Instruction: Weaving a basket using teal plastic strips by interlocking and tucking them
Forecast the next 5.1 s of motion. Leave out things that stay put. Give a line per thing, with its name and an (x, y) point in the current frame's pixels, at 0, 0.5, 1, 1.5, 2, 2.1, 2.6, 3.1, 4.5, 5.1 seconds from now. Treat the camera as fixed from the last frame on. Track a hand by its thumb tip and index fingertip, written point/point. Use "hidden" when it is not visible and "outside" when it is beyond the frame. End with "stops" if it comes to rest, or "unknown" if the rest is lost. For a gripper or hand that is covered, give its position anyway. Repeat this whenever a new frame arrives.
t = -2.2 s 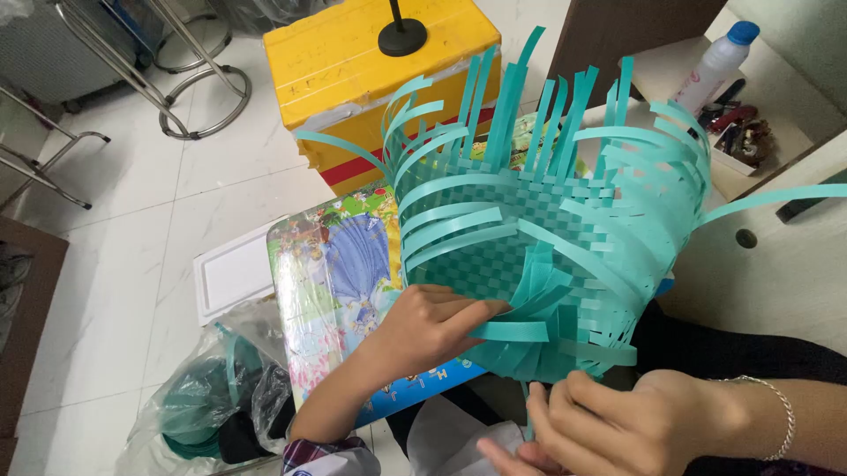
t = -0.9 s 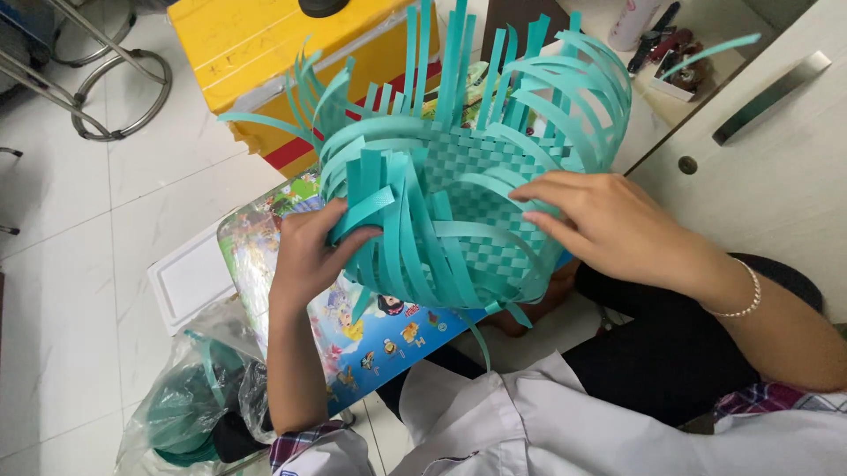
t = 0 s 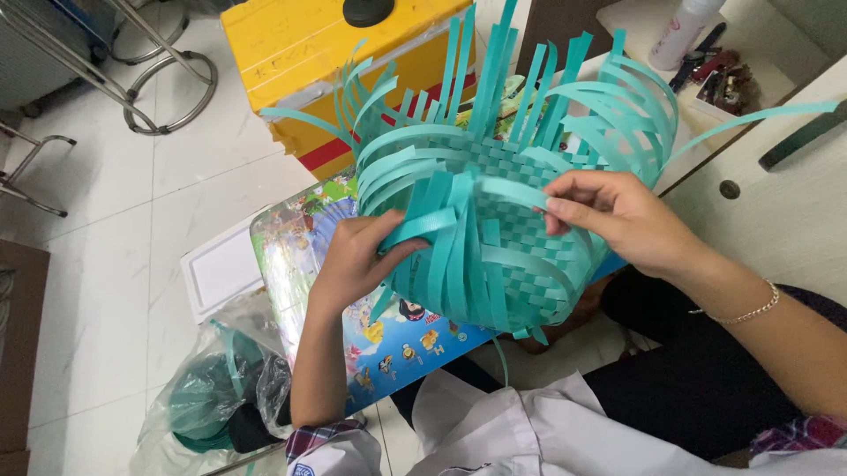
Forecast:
left hand: (418, 240)/(413, 227) (440, 256)/(436, 248) (447, 247)/(436, 199) (438, 234)/(405, 174) (387, 195)/(365, 160) (361, 188)/(350, 168) (475, 337)/(473, 336) (523, 326)/(517, 313) (517, 299)/(516, 288) (517, 286)/(504, 280)
right hand: (551, 203)/(535, 206) (536, 230)/(515, 215) (534, 247)/(518, 243) (534, 242)/(530, 240) (657, 120)/(648, 126) (696, 103)/(702, 126) (603, 261)/(595, 233) (606, 233)/(615, 242) (562, 284)/(551, 268) (534, 278)/(534, 271)

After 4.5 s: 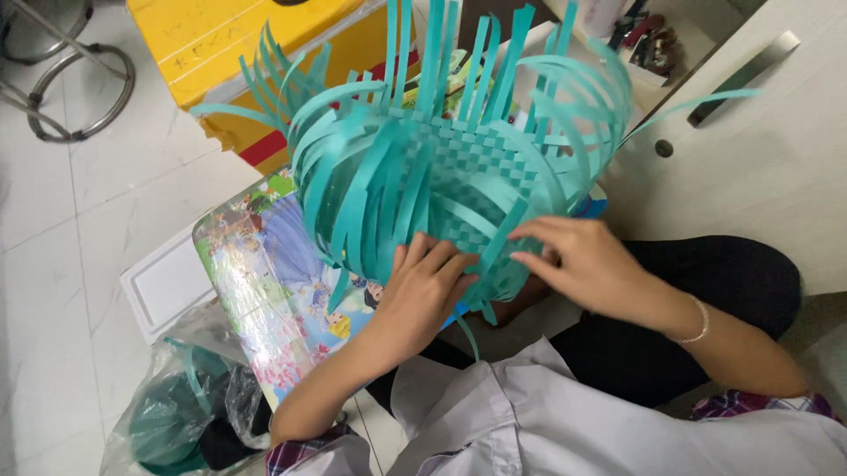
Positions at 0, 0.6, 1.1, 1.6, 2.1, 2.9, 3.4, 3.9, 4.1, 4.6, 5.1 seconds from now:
partly woven teal plastic basket: (446, 193) (446, 188) (443, 187) (440, 186) (453, 186) (468, 183) stops
left hand: (476, 275)/(474, 263) (475, 262)/(461, 257) (466, 248)/(454, 238) (458, 245)/(441, 241) (481, 272)/(466, 266) (452, 239)/(442, 247) (465, 254)/(461, 242) (478, 256)/(472, 248) (469, 251)/(460, 247) (470, 263)/(462, 267) (479, 262)/(481, 257)
right hand: (518, 254)/(507, 240) (491, 251)/(491, 244) (499, 247)/(490, 239) (495, 257)/(495, 250) (484, 263)/(489, 255) (493, 254)/(505, 268) (486, 256)/(508, 258) (485, 255)/(496, 249) (490, 253)/(505, 252) (487, 254)/(510, 258) (482, 271)/(507, 267)

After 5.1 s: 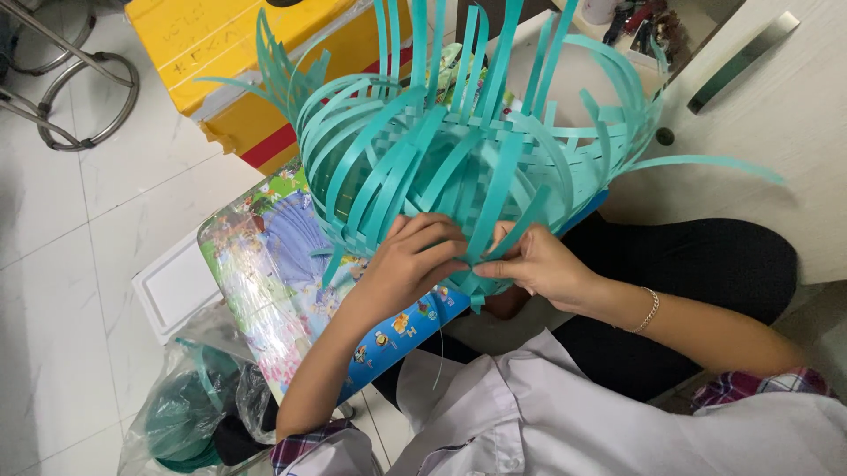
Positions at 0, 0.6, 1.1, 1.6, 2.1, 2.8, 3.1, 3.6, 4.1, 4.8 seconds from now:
left hand: (467, 261)/(468, 256) (467, 244)/(453, 238) (459, 244)/(456, 243) (464, 253)/(464, 254) (452, 241)/(440, 198) (471, 253)/(453, 227) (471, 251)/(428, 211) (467, 250)/(458, 246) (467, 248)/(447, 245) (466, 258)/(446, 244)
right hand: (473, 270)/(498, 265) (489, 242)/(509, 243) (490, 227)/(503, 229) (489, 245)/(498, 241) (493, 232)/(507, 242) (488, 241)/(517, 248) (485, 241)/(513, 249) (485, 253)/(491, 241) (481, 254)/(484, 249) (484, 264)/(485, 257)

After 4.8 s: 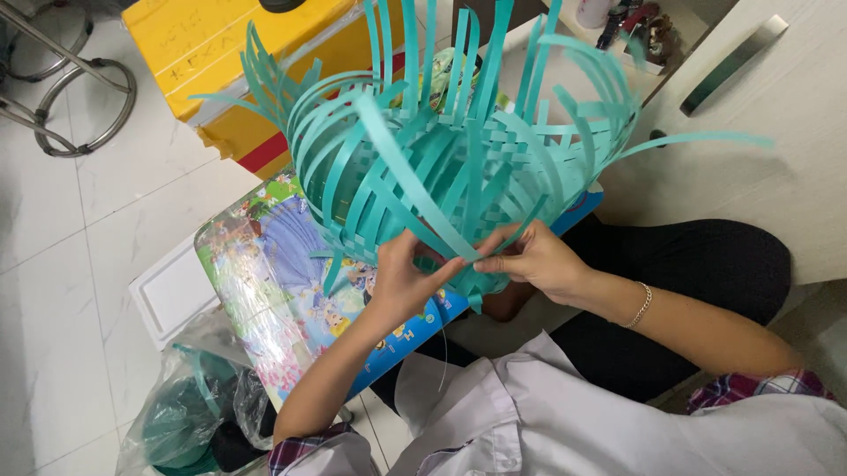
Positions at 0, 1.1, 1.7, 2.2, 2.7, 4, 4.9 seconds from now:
left hand: (459, 261)/(440, 247) (482, 252)/(478, 234) (469, 251)/(479, 225) (449, 243)/(450, 258) (444, 243)/(451, 225) (440, 243)/(446, 236) (469, 265)/(473, 255)
right hand: (478, 266)/(478, 260) (472, 262)/(474, 242) (481, 243)/(488, 234) (497, 227)/(492, 228) (498, 233)/(482, 232) (527, 195)/(537, 163) (479, 263)/(475, 266)

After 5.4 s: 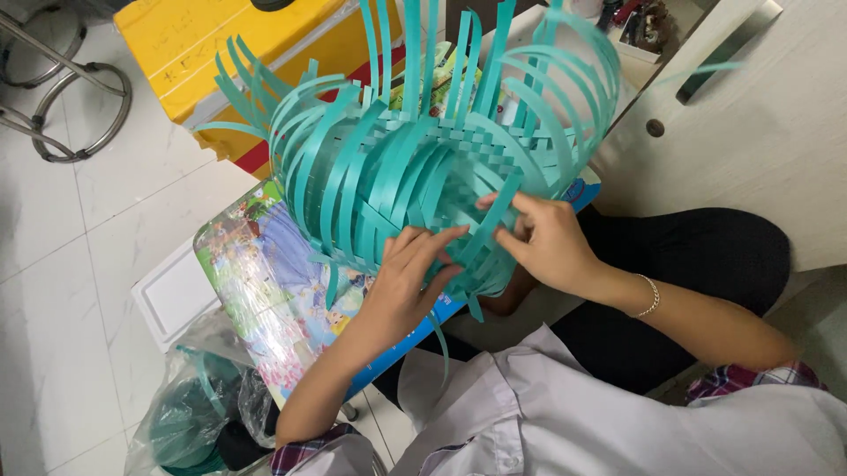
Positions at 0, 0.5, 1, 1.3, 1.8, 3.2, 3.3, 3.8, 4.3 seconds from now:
partly woven teal plastic basket: (429, 188) (425, 185) (439, 185) (443, 185) (443, 185) (443, 185) (445, 185) (448, 185) (453, 182)
left hand: (459, 268)/(464, 229) (433, 243)/(431, 208) (455, 254)/(447, 222) (462, 253)/(432, 240) (463, 257)/(444, 245) (454, 250)/(412, 194) (453, 248)/(412, 195) (447, 247)/(397, 192) (436, 259)/(408, 198)
right hand: (497, 231)/(488, 212) (482, 239)/(477, 230) (473, 244)/(481, 237) (476, 248)/(481, 232) (477, 258)/(476, 265) (477, 251)/(483, 256) (475, 251)/(476, 264) (479, 245)/(485, 246) (482, 242)/(482, 238)

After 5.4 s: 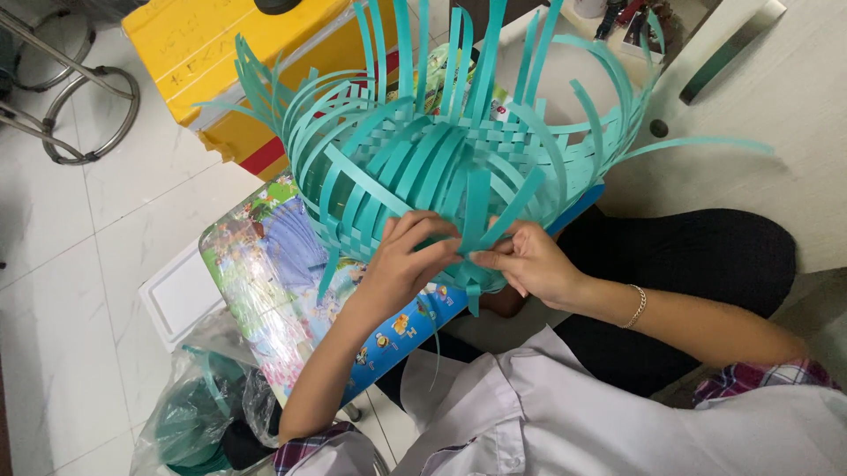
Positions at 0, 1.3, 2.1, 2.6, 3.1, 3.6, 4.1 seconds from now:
left hand: (457, 256)/(466, 250) (442, 254)/(448, 255) (441, 234)/(446, 232) (458, 243)/(442, 237) (464, 244)/(449, 237) (458, 244)/(444, 221) (453, 246)/(456, 237)
right hand: (470, 258)/(470, 252) (485, 248)/(487, 240) (479, 242)/(494, 255) (479, 247)/(489, 244) (487, 248)/(485, 232) (486, 248)/(484, 242) (471, 260)/(479, 265)

